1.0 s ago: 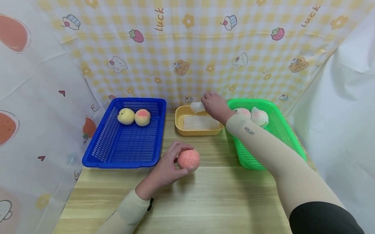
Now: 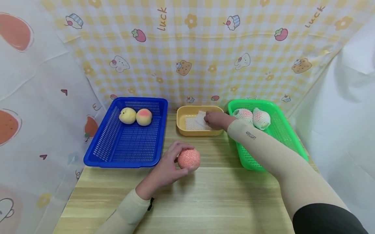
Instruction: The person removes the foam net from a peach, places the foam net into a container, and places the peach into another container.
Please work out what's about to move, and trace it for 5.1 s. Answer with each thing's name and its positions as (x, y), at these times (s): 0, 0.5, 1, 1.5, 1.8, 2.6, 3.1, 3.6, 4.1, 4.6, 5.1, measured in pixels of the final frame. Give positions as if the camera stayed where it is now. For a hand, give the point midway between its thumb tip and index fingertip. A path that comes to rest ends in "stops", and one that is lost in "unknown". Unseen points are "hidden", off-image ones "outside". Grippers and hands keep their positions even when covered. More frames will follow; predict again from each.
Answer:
white foam net: (202, 119) (202, 119) (202, 118) (203, 117) (204, 117) (210, 117) stops
pink peach: (189, 159) (189, 160) (190, 160) (190, 160) (191, 160) (192, 160) (190, 159) (190, 159) (189, 159) (187, 156) (162, 140)
left hand: (191, 159) (192, 159) (193, 159) (193, 159) (193, 159) (195, 159) (192, 159) (193, 159) (191, 158) (189, 156) (164, 140)
right hand: (206, 124) (207, 124) (207, 123) (207, 122) (207, 122) (210, 131) (210, 140) (210, 149) (208, 157) (209, 160) (210, 160)

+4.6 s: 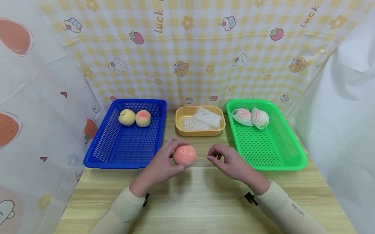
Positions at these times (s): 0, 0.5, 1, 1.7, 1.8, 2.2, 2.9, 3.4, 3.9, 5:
pink peach: (185, 155) (161, 140) (145, 125) (142, 117) (142, 117) (147, 120) (152, 128) (154, 129) stops
left hand: (187, 155) (162, 140) (147, 122) (144, 114) (144, 115) (149, 119) (153, 127) (154, 127) (154, 128) (151, 120)
right hand: (207, 159) (208, 160) (209, 161) (208, 163) (208, 163) (208, 164) (208, 165) stops

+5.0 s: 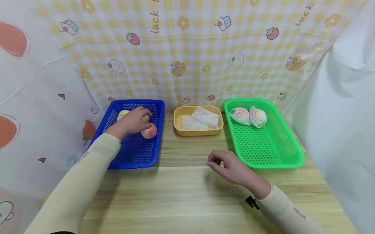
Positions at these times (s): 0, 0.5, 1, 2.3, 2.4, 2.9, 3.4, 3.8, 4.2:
left hand: (149, 121) (149, 119) (155, 122) (182, 148) (182, 148) (191, 161) (193, 169) stops
right hand: (207, 166) (207, 166) (207, 167) (207, 167) (207, 167) (207, 167) (207, 167) (212, 165) (219, 150)

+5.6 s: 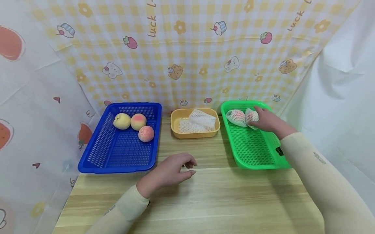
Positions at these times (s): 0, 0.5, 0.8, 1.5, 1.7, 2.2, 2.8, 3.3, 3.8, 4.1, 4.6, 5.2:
peach wrapped in white foam net: (253, 118) (252, 118) (252, 119) (252, 118) (252, 119) (253, 120) (254, 119) (254, 117) (251, 112) (249, 113) (234, 117) (219, 129)
right hand: (251, 114) (249, 113) (249, 112) (251, 114) (250, 117) (250, 122) (251, 120) (252, 115) (251, 112) (248, 114) (234, 120) (218, 131)

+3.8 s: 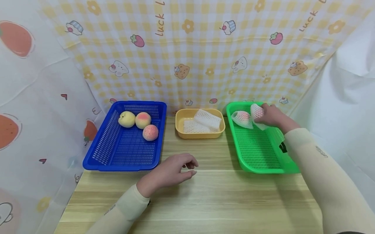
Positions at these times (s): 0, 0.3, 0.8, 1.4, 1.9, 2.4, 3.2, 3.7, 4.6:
peach wrapped in white foam net: (258, 114) (256, 115) (241, 120) (226, 131) (213, 145) (202, 156) (198, 164) (198, 165) (201, 165)
left hand: (195, 171) (195, 171) (195, 171) (193, 170) (192, 169) (188, 163) stops
right hand: (258, 113) (255, 116) (241, 122) (224, 133) (210, 147) (202, 158) (195, 166) (195, 166) (202, 163)

